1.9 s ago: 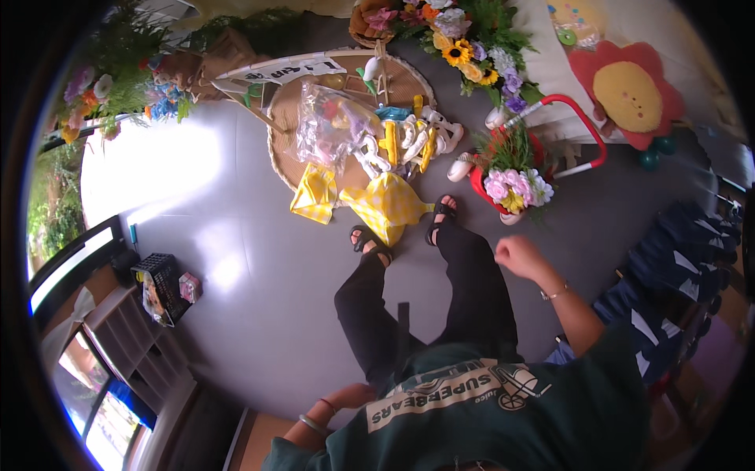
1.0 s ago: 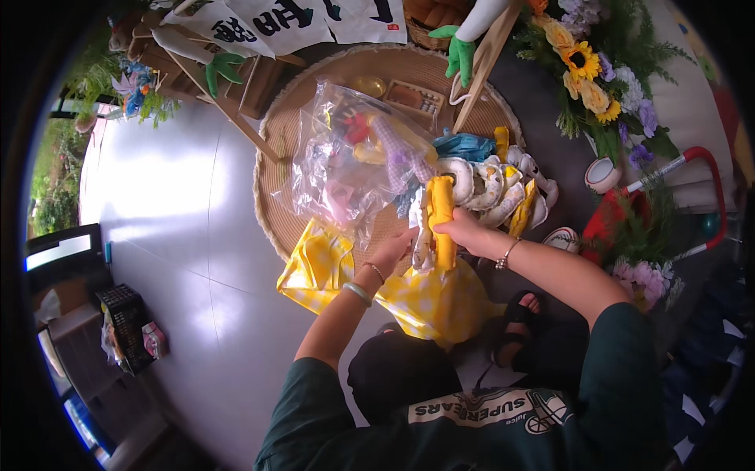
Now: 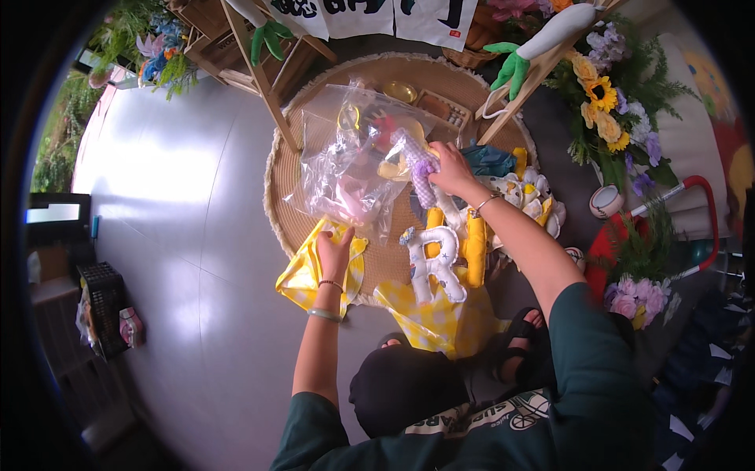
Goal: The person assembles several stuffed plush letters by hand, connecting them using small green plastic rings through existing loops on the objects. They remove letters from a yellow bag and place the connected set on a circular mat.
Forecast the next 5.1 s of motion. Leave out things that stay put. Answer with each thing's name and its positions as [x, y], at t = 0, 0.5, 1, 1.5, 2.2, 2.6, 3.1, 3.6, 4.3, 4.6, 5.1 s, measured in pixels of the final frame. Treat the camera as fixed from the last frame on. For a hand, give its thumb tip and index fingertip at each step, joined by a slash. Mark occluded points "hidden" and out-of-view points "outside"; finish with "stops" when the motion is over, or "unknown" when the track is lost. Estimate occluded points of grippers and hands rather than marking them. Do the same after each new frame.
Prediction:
white plush letter R with blue flower: [433, 260] [433, 260] [433, 260] [433, 260] [433, 260] [433, 260] [439, 260] [400, 239] [335, 70] hidden hidden
purple gingham plush letter Y: [419, 167] [457, 209] [482, 221] [475, 220] [482, 217] [482, 205] [493, 190] [501, 238] [583, 58] hidden hidden
pale yellow plush letter A: [399, 160] [444, 210] [474, 235] [485, 228] stops
large clear plastic bag with pink item: [356, 162] [364, 179] [360, 176] [325, 199] [326, 193] [321, 199] stops
left hand: [352, 229]/[331, 233] [357, 233]/[352, 247] [349, 226]/[349, 236] [287, 244]/[293, 244] [291, 265]/[291, 267] [405, 281]/[389, 279] [431, 266]/[427, 268] [385, 253]/[385, 251] [308, 119]/[317, 96] unknown
right hand: [433, 174]/[433, 145] [482, 203]/[447, 190] [489, 212]/[466, 196] [464, 203]/[462, 197] [498, 228]/[493, 193] [507, 208]/[498, 195] [510, 202]/[506, 182] [505, 226]/[498, 212] [584, 53]/[567, 20] unknown

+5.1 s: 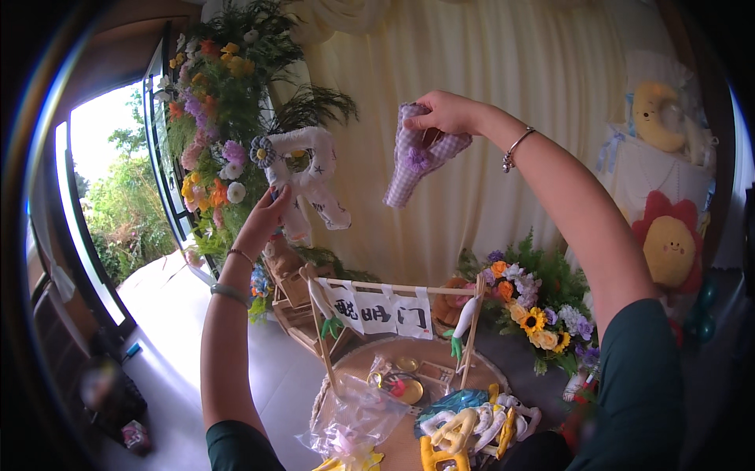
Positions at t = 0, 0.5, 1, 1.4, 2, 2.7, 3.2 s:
white plush letter R with blue flower: [302, 179] [303, 201] [287, 195] [276, 196] [337, 334] [413, 449] [407, 454]
purple gingham plush letter Y: [420, 153] [427, 176] [416, 164] [418, 164] [449, 337] [433, 432] [433, 432]
bright yellow patterned plush letter: [506, 432] [506, 432] [506, 432] [506, 432] [506, 432] [506, 432] [480, 441]
left hand: [286, 188]/[289, 186] [284, 208]/[284, 204] [270, 205]/[273, 203] [259, 206]/[261, 202] [317, 342]/[326, 336] [406, 454]/[405, 457] [399, 462]/[393, 464]
right hand: [404, 125]/[410, 129] [408, 146]/[418, 150] [396, 136]/[406, 140] [397, 137]/[405, 141] [432, 309]/[436, 310] [478, 408]/[490, 389] [472, 435]/[479, 419]

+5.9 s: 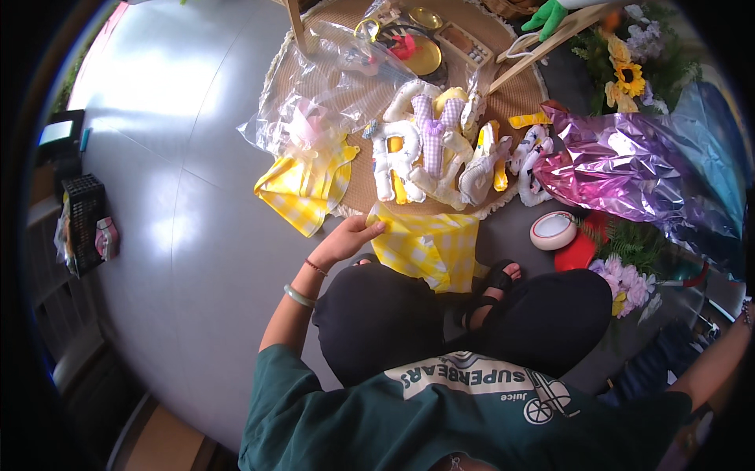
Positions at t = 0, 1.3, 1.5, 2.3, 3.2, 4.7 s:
yellow gingham plastic bag: [427, 246] [500, 172] [530, 170] [609, 187] [684, 201] [665, 230]
yellow gingham plastic bag: [307, 186] [314, 198] [289, 224] [303, 90] hidden [648, 210]
blue and pink metallic foil sheet: [643, 171] [606, 224] [635, 239] [631, 182] [730, 256] [604, 209]
left hand: [384, 226]/[390, 230] [277, 209]/[274, 207] [253, 235]/[261, 233] [119, 117]/[209, 19] [363, 26]/[405, 41] [355, 150]/[355, 153]
right hand: [728, 230]/[723, 201] [604, 204]/[612, 196] [641, 204]/[648, 199] [675, 130]/outside unknown

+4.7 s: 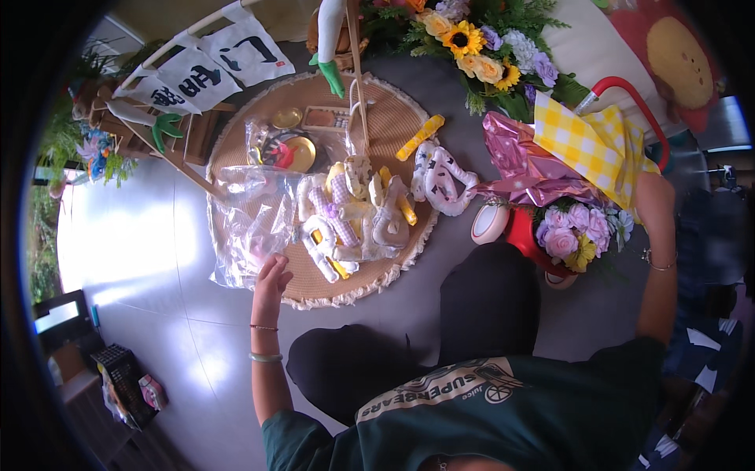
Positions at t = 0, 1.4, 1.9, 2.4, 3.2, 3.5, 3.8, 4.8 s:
yellow plush letter I with white lines: [420, 138] [435, 138] [425, 204] [389, 200] [409, 193] [399, 176] [379, 156] [370, 179]
white plush letters with black patches: [444, 179] [434, 185] [375, 228] [329, 260] [312, 255] stops
left hand: [282, 260]/[284, 262] [313, 298]/[309, 302] [345, 276]/[347, 258] [307, 270]/[312, 265] [303, 269]/[293, 274] [339, 266]/[331, 264] [372, 230]/[352, 231] [341, 239]/[342, 246]
right hand: [635, 184]/[635, 184] [428, 168]/[422, 159] [385, 208]/[380, 192] [382, 191]/[368, 179] [406, 157]/[403, 171] [400, 132]/[394, 150] [380, 124]/[364, 141] [368, 155]/[351, 154]

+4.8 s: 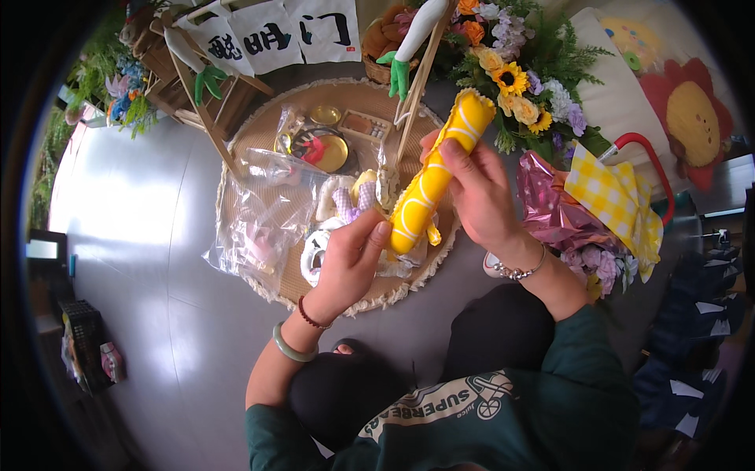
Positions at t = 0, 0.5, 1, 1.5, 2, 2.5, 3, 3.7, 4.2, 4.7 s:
yellow plush letter I with white lines: [440, 171] [476, 191] [415, 227] [386, 255] [436, 257] [444, 241] [299, 262] [274, 302] [294, 281] [269, 282]
small clear bag with green ring spool: hidden [633, 59] [633, 59] [633, 59] [633, 59] [633, 59] [647, 56] [635, 45] [508, 213] [361, 257]
left hand: [389, 228]/[385, 238] [399, 247]/[389, 239] [412, 252]/[413, 232] [378, 244]/[387, 222] [392, 258]/[388, 238] [400, 251]/[393, 230] [293, 251]/[295, 252] [266, 293]/[271, 294] [297, 272]/[303, 280] [313, 281]/[311, 287]
right hand: [452, 143]/[432, 140] [426, 173]/[434, 167] [404, 253]/[400, 210] [420, 264]/[419, 258] [412, 274]/[408, 249] [405, 253]/[397, 220] [637, 52]/[642, 49] [645, 28]/[647, 31] [562, 166]/[553, 159] [375, 233]/[372, 239]

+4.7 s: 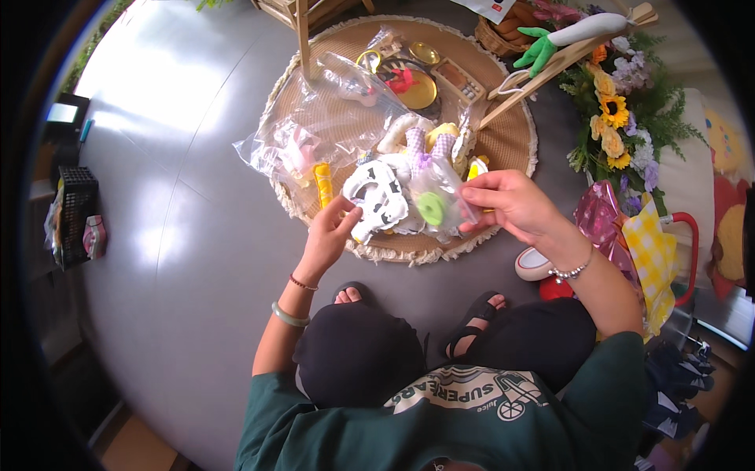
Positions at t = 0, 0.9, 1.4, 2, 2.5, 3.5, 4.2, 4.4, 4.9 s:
small clear bag with green ring spool: [433, 207] [426, 182] [433, 178] [426, 133] [451, 172] [451, 216] [409, 237] [373, 240] [319, 273]
left hand: [360, 212]/[353, 217] [429, 190]/[435, 205] [425, 185]/[420, 205] [389, 157]/[379, 148] [417, 164]/[441, 147] [434, 213]/[439, 225] [392, 231]/[411, 240] [356, 237]/[374, 238] [311, 275]/[321, 282]
right hand: [467, 189]/[458, 194] [440, 201]/[452, 206] [476, 172]/[484, 170] [477, 163]/[455, 141] [490, 177]/[471, 161] [461, 204]/[453, 192] [426, 228]/[427, 220] [397, 220]/[396, 213] [373, 198]/[369, 198]

